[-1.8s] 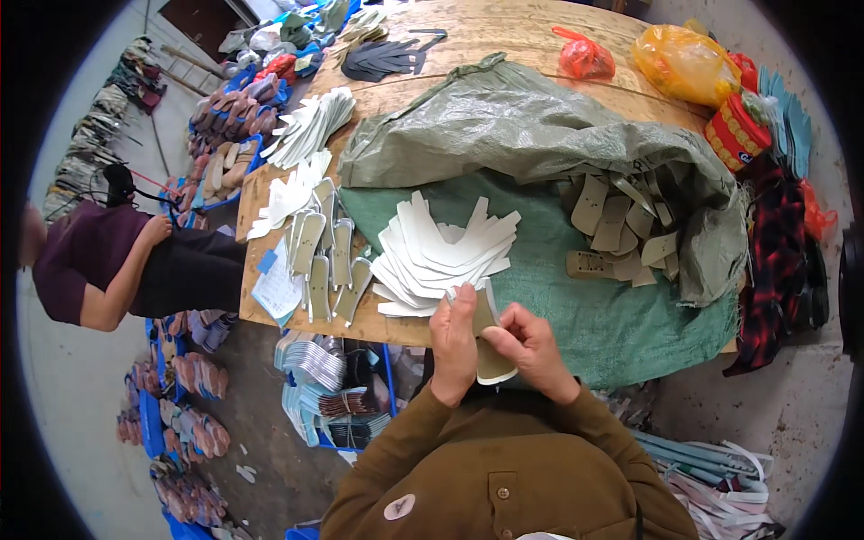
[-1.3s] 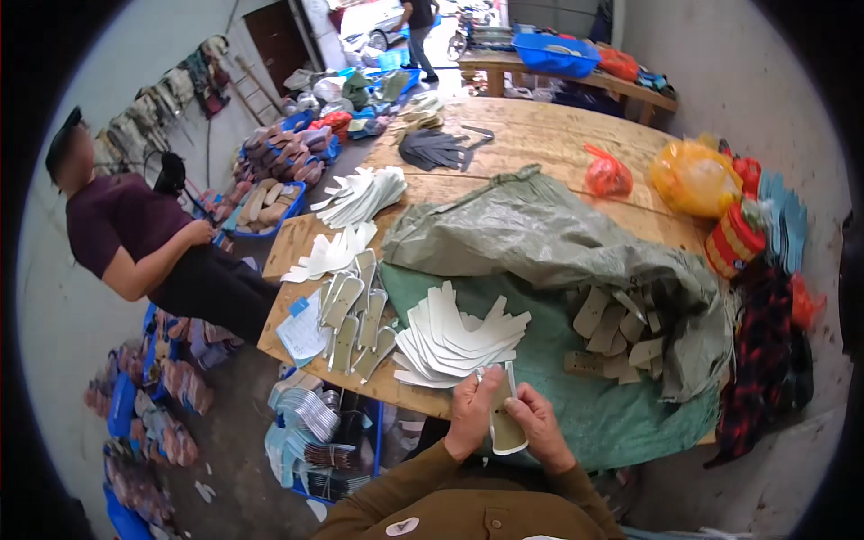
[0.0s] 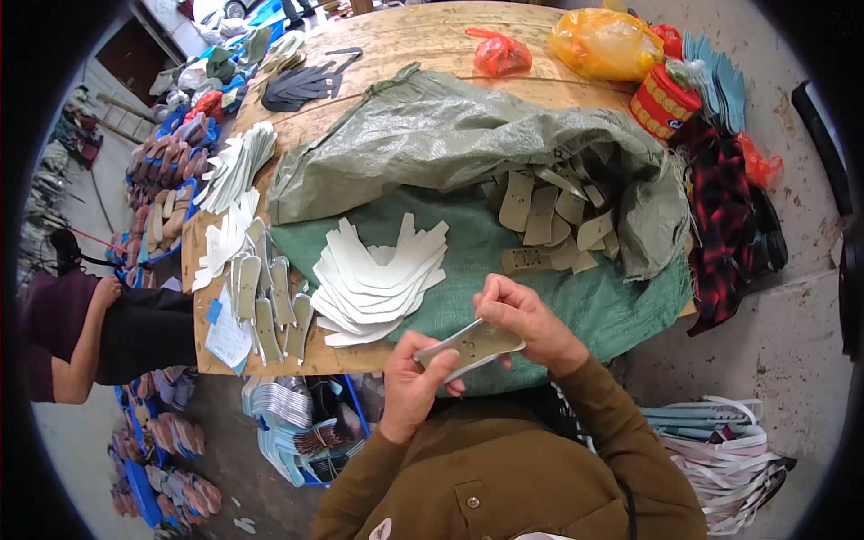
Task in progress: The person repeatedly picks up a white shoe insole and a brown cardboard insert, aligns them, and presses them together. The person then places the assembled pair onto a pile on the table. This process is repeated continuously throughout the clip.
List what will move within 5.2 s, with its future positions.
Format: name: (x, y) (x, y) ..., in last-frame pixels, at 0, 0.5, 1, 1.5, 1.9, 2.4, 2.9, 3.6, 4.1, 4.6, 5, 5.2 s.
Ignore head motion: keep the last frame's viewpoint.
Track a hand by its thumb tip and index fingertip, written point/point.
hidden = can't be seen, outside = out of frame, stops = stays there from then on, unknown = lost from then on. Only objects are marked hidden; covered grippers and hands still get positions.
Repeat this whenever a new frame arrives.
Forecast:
brown insert with white edging: (471, 348) (476, 349) (463, 344) (459, 351) (438, 345) (245, 289) stops
white U-shaped insole piece: (383, 274) (383, 274) (383, 274) (383, 274) (383, 274) (383, 274) (381, 281) (436, 330) (436, 336) (425, 336) (426, 344) (439, 336)
brown cardboard insert: hidden hidden hidden hidden hidden hidden hidden hidden (552, 213) (509, 298) (506, 290) (516, 292)
left hand: (449, 355)/(444, 353) (474, 348)/(483, 354) (441, 334)/(489, 362) (449, 347)/(483, 363) (399, 347)/(460, 359) (256, 300)/(234, 293) (388, 317)/(369, 295) (432, 318)/(450, 314) (425, 329)/(443, 317) (412, 329)/(433, 314) (415, 342)/(430, 327) (424, 330)/(443, 319)
right hand: (481, 314)/(482, 318) (484, 301)/(468, 295) (477, 303)/(468, 305) (470, 314)/(458, 304) (425, 364)/(437, 297) (388, 290)/(387, 282) (388, 283)/(393, 279) (533, 239)/(552, 215) (575, 211)/(574, 205) (522, 309)/(499, 273) (522, 280)/(492, 266) (528, 272)/(510, 265)

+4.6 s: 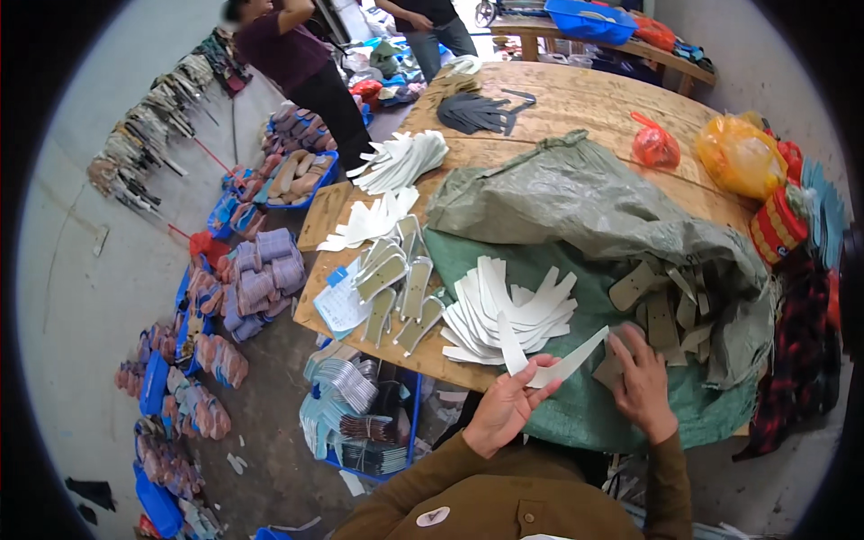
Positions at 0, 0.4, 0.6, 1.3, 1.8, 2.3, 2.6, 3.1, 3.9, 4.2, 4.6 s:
white U-shaped insole piece: (532, 375) (528, 382) (542, 380) (529, 368) (546, 376) (552, 389) (550, 390) (551, 391) (571, 392) stops
brown cardboard insert: (612, 367) (611, 360) (619, 364) (624, 336) (645, 343) (588, 377) (585, 379) (586, 379) (574, 409) (571, 405) (571, 396)
left hand: (529, 364)/(548, 358) (524, 376)/(540, 369) (536, 369)/(554, 366) (516, 356)/(539, 353) (528, 356)/(553, 350) (541, 368)/(565, 360) (538, 371)/(564, 364) (540, 371)/(565, 363) (553, 387)/(557, 381) (549, 395)/(562, 384) (551, 394)/(560, 381)
right hand: (617, 381)/(613, 343) (626, 356)/(607, 336) (633, 350)/(623, 339) (627, 342)/(636, 344) (642, 351)/(639, 335) (579, 388)/(585, 371) (576, 390)/(585, 373) (577, 390)/(586, 373) (574, 415)/(575, 394) (566, 415)/(575, 390) (568, 412)/(574, 386)

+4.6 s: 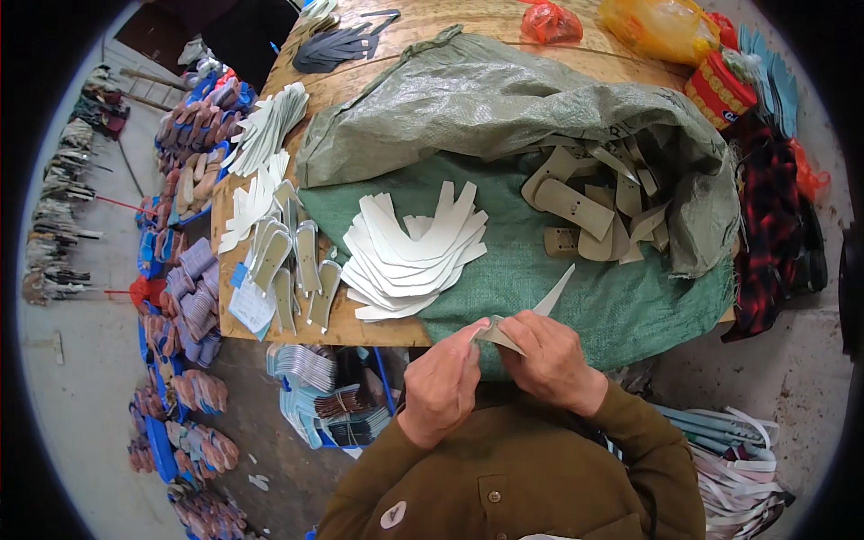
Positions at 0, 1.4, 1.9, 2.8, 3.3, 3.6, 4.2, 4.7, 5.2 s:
white U-shaped insole piece: (499, 325) (486, 351) (488, 332) (483, 321) (490, 332) (493, 324) (502, 402) (488, 379) (535, 414)
brown cardboard insert: (501, 336) (498, 330) (485, 338) (484, 349) (501, 341) (493, 325) (500, 359) (474, 334) (511, 399)
left hand: (472, 344)/(479, 325) (488, 336)/(495, 324) (479, 336)/(491, 293) (473, 343)/(473, 334) (479, 340)/(481, 328) (484, 340)/(481, 321) (509, 362)/(511, 355) (452, 305)/(474, 328) (498, 403)/(485, 393)
right hand: (509, 350)/(503, 321) (501, 354)/(494, 327) (500, 348)/(486, 304) (497, 318)/(490, 314) (526, 326)/(501, 321) (564, 298)/(534, 292) (508, 300)/(514, 321) (483, 335)/(493, 331) (503, 388)/(504, 373)

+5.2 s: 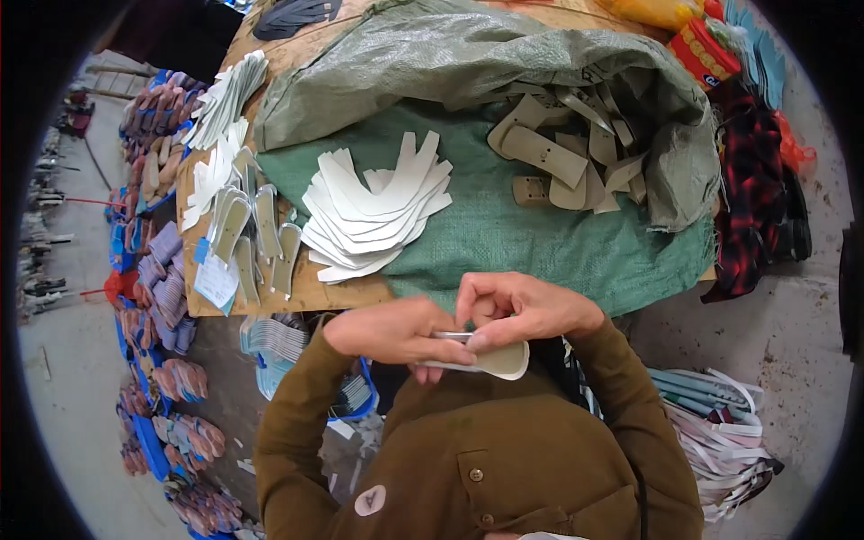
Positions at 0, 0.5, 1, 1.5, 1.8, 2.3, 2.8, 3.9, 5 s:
white U-shaped insole piece: (510, 373) (523, 322) (494, 244) (497, 240) (471, 244) (460, 257) (460, 252) (511, 255) (512, 245)
brown cardboard insert: (483, 358) (481, 325) (487, 289) (482, 284) (466, 281) (452, 298) (454, 294) (500, 286) (504, 280)
left hand: (470, 362)/(456, 353) (476, 330)/(474, 340) (490, 294)/(492, 296) (465, 286)/(475, 298) (472, 288)/(478, 281) (423, 276)/(476, 289) (444, 279)/(477, 287) (512, 296)/(512, 290) (511, 297)/(518, 287)
right hand: (474, 345)/(474, 329) (488, 291)/(490, 294) (506, 228)/(488, 236) (523, 227)/(470, 224) (479, 263)/(469, 245) (646, 245)/(632, 242) (708, 191)/(719, 169) (631, 114)/(618, 107) (703, 279)/(709, 272)

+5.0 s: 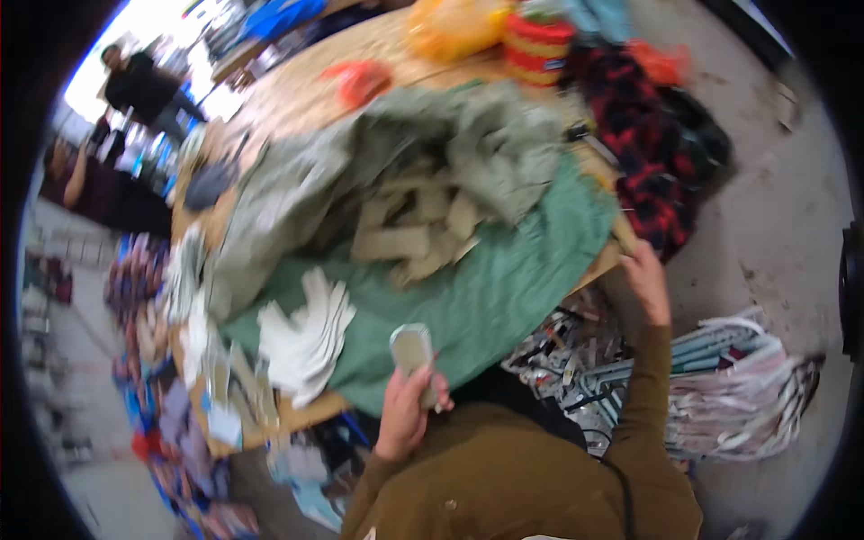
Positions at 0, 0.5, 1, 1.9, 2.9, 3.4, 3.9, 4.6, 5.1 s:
white U-shaped insole piece: (409, 329) (402, 343) (389, 349) (393, 345) (388, 336) (417, 364) (411, 393) (385, 367) (228, 358)
brown cardboard insert: (414, 359) (409, 375) (400, 378) (405, 372) (397, 366) (414, 391) (404, 417) (386, 398) (241, 381)
small black snips: hidden (442, 314) (404, 353) (415, 342) (534, 260) (583, 225) stops
left hand: (421, 370)/(432, 358) (417, 383)/(425, 368) (408, 382)/(409, 367) (414, 373)/(413, 359) (397, 362)/(414, 355) (411, 395)/(425, 387) (406, 424)/(418, 423) (393, 397)/(406, 393) (238, 385)/(246, 384)
right hand: (626, 255)/(631, 245) (439, 324)/(429, 312) (403, 361)/(401, 340) (410, 351)/(411, 333) (556, 236)/(559, 228) (434, 312)/(423, 317) (389, 394)/(386, 397) (369, 375)/(362, 380) (302, 341)/(294, 332)

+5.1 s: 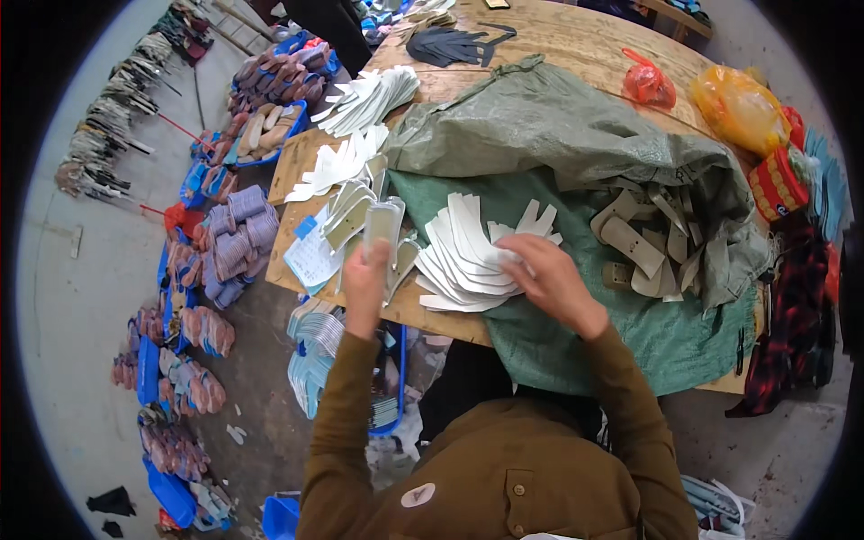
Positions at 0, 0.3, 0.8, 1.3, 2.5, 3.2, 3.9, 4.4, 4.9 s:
white U-shaped insole piece: (386, 207) (369, 235) (377, 219) stops
brown cardboard insert: (381, 236) (354, 244) (354, 225) stops
white U-shaped insole piece: (489, 255) (494, 252) (524, 304) (525, 319) (544, 343) (552, 339) (561, 342) (556, 346) (530, 372)
brown cardboard insert: (630, 246) (630, 246) (630, 246) (629, 307) (584, 333) (580, 349) (552, 367) (543, 359) (549, 368)
left hand: (384, 240)/(385, 244) (380, 239)/(355, 221) (518, 294)/(541, 295) (514, 308)/(531, 301) (535, 325)/(562, 323) (540, 321)/(561, 325) (533, 357)/(542, 341) (526, 360)/(536, 343) (538, 342)/(549, 347)
right hand: (510, 258)/(506, 243) (508, 254)/(506, 244) (613, 271)/(631, 248) (635, 313)/(643, 307) (570, 349)/(580, 322) (569, 357)/(576, 334) (560, 369)/(561, 355) (553, 370)/(557, 354) (541, 388)/(541, 354)

